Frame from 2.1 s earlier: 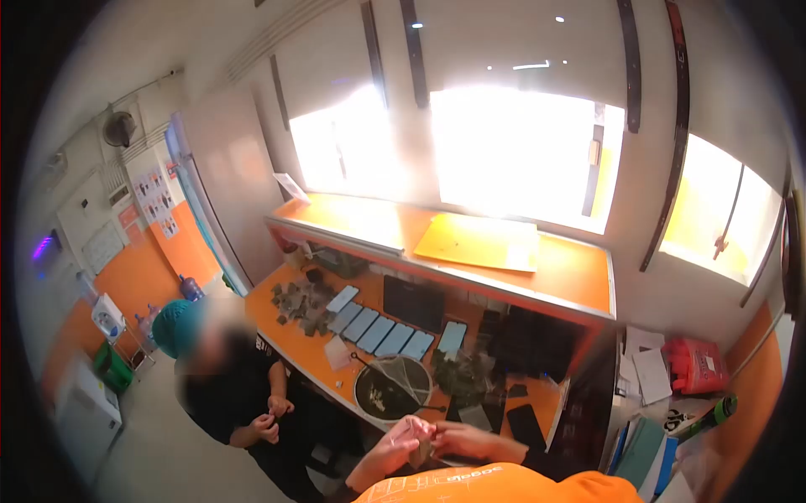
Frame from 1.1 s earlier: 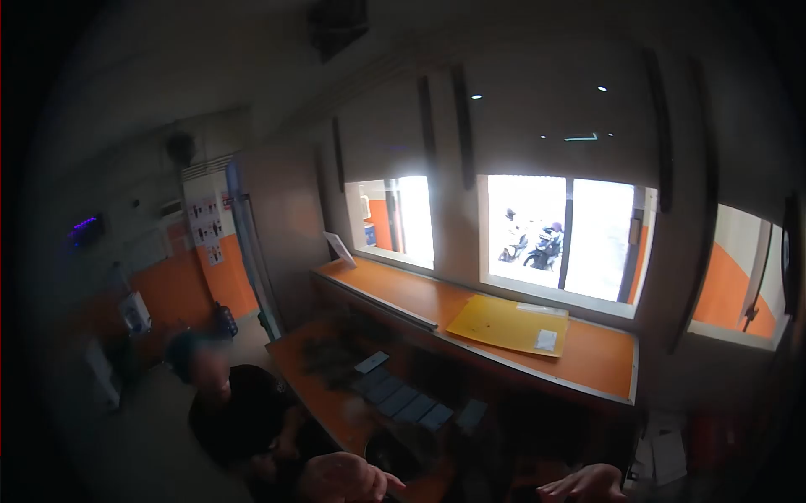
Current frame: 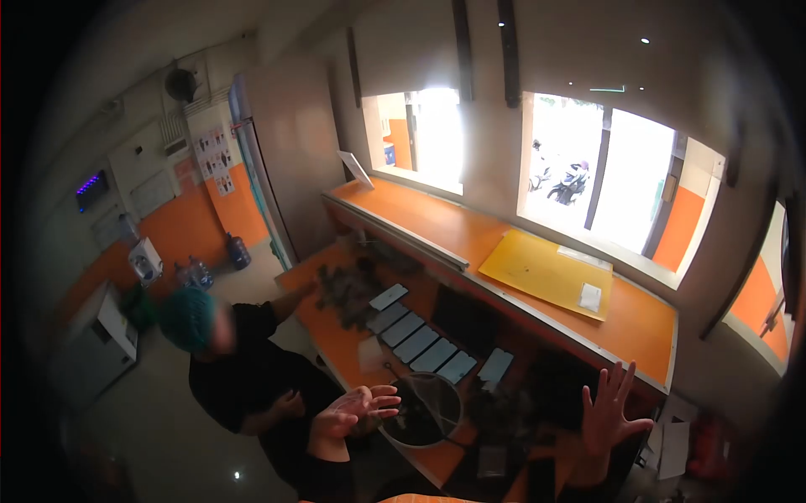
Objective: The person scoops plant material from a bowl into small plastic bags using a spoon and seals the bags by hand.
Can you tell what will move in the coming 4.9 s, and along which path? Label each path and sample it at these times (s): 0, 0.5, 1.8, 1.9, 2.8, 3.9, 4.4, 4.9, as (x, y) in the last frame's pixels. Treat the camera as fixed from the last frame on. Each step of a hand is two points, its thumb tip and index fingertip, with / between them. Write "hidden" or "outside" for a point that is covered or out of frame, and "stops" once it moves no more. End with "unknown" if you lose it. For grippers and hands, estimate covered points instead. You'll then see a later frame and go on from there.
left hand: (354, 419)/(365, 407) (417, 484)/(422, 469) (450, 483)/(449, 476) (455, 489)/(456, 478) (457, 492)/(462, 482) (439, 475)/(438, 473) (442, 475)/(439, 474) (438, 473)/(432, 473)
right hand: (653, 420)/(635, 362) (507, 483)/(482, 472) (458, 477)/(455, 474) (457, 476)/(454, 474) (462, 468)/(461, 467) (447, 473)/(446, 470) (449, 474)/(448, 472) (456, 471)/(457, 467)

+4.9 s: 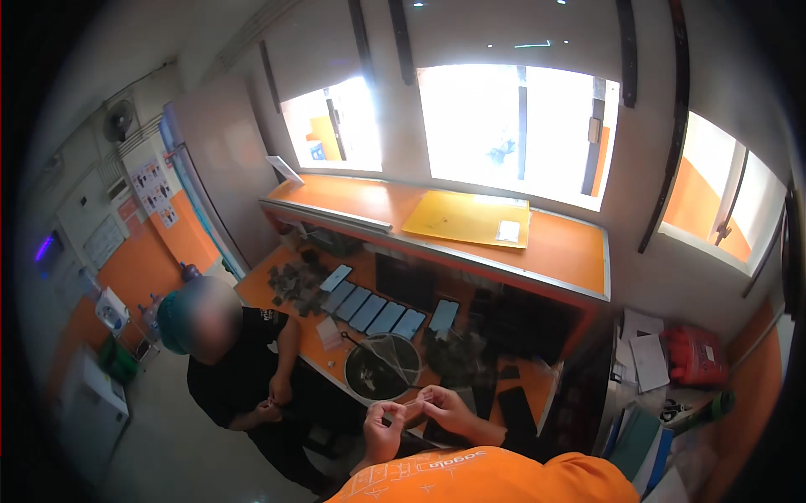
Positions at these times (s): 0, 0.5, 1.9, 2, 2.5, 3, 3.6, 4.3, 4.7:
small clear plastic zip bag: (411, 409) (412, 407) (460, 397) (461, 397) (464, 395) (470, 394) (485, 385) (411, 419) (413, 415)
left hand: (403, 409)/(398, 410) (401, 409)/(396, 411) (373, 419)/(364, 408) (376, 419)/(367, 408) (376, 425)/(366, 413) (385, 424)/(376, 412) (388, 425)/(380, 414) (410, 428)/(407, 423) (408, 432)/(407, 425)
right hand: (420, 405)/(419, 402) (428, 400)/(426, 398) (464, 401)/(467, 389) (465, 398)/(469, 385) (472, 394)/(478, 391) (475, 394)/(478, 388) (489, 387)/(494, 385) (417, 428)/(429, 424) (426, 412)/(428, 406)

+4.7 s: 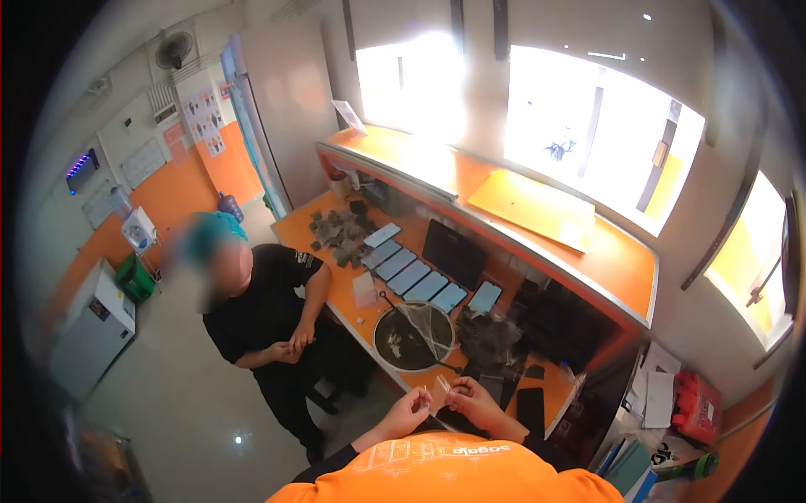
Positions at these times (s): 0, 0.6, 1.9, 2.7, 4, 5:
right hand: (452, 393)/(455, 387) (434, 410)/(438, 407) stops

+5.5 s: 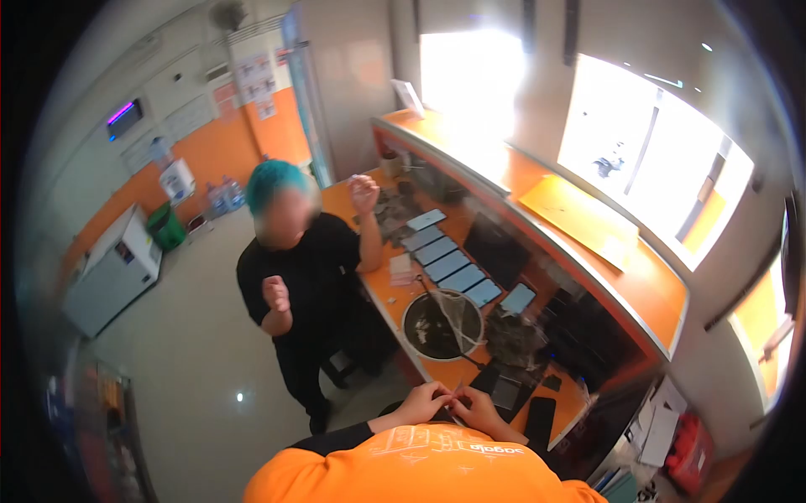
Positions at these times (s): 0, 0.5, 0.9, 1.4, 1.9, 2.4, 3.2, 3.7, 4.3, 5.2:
right hand: (453, 402)/(453, 400) (454, 402)/(453, 398) (452, 402)/(451, 400) (452, 403)/(453, 402) (449, 402)/(450, 400) (448, 404)/(450, 402) (453, 401)/(451, 402) (447, 407)/(447, 404) (444, 409)/(456, 406) (460, 399)/(471, 390)

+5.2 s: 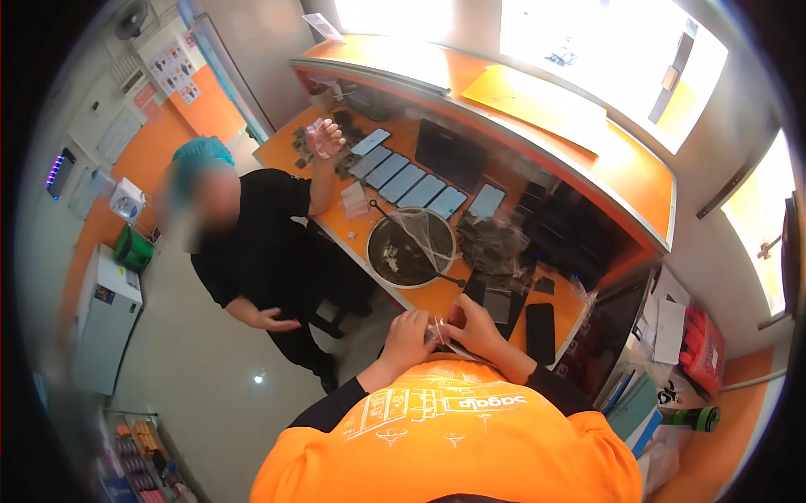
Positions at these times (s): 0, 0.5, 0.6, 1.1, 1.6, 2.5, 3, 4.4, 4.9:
left hand: (440, 337)/(432, 319) (441, 345)/(432, 320) (431, 330)/(428, 314) (415, 318)/(415, 316) (445, 346)/(439, 321) (452, 358)/(442, 341) (432, 341)/(425, 333) (436, 344)/(428, 336) (441, 347)/(433, 339)
right hand: (445, 327)/(455, 315) (440, 341)/(438, 333) (441, 338)/(441, 331) (442, 335)/(442, 322) (438, 339)/(439, 332) (436, 349)/(431, 358) (496, 321)/(502, 306) (566, 325)/(572, 330) (588, 328)/(587, 333)

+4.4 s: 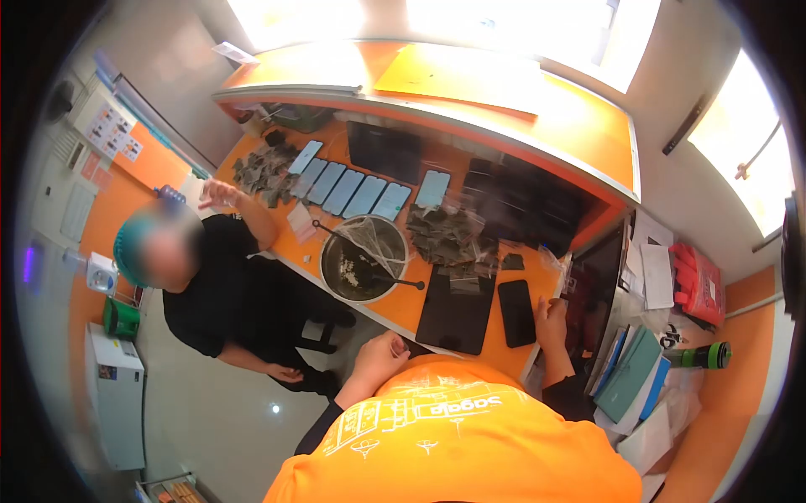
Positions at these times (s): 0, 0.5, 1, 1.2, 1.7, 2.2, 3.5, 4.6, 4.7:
left hand: (408, 354)/(398, 348) (414, 355)/(404, 350) (412, 354)/(404, 349) (405, 351)/(397, 346) (361, 362)/(352, 359) (352, 356)/(344, 355) (358, 353)/(351, 351) stops
right hand: (543, 300)/(551, 302) (567, 298)/(568, 303) (567, 295)/(567, 298) (526, 294)/(533, 289) (389, 284)/(396, 273) (365, 265)/(360, 258) (392, 272)/(390, 266) (394, 281)/(383, 279) (393, 278)/(384, 275)

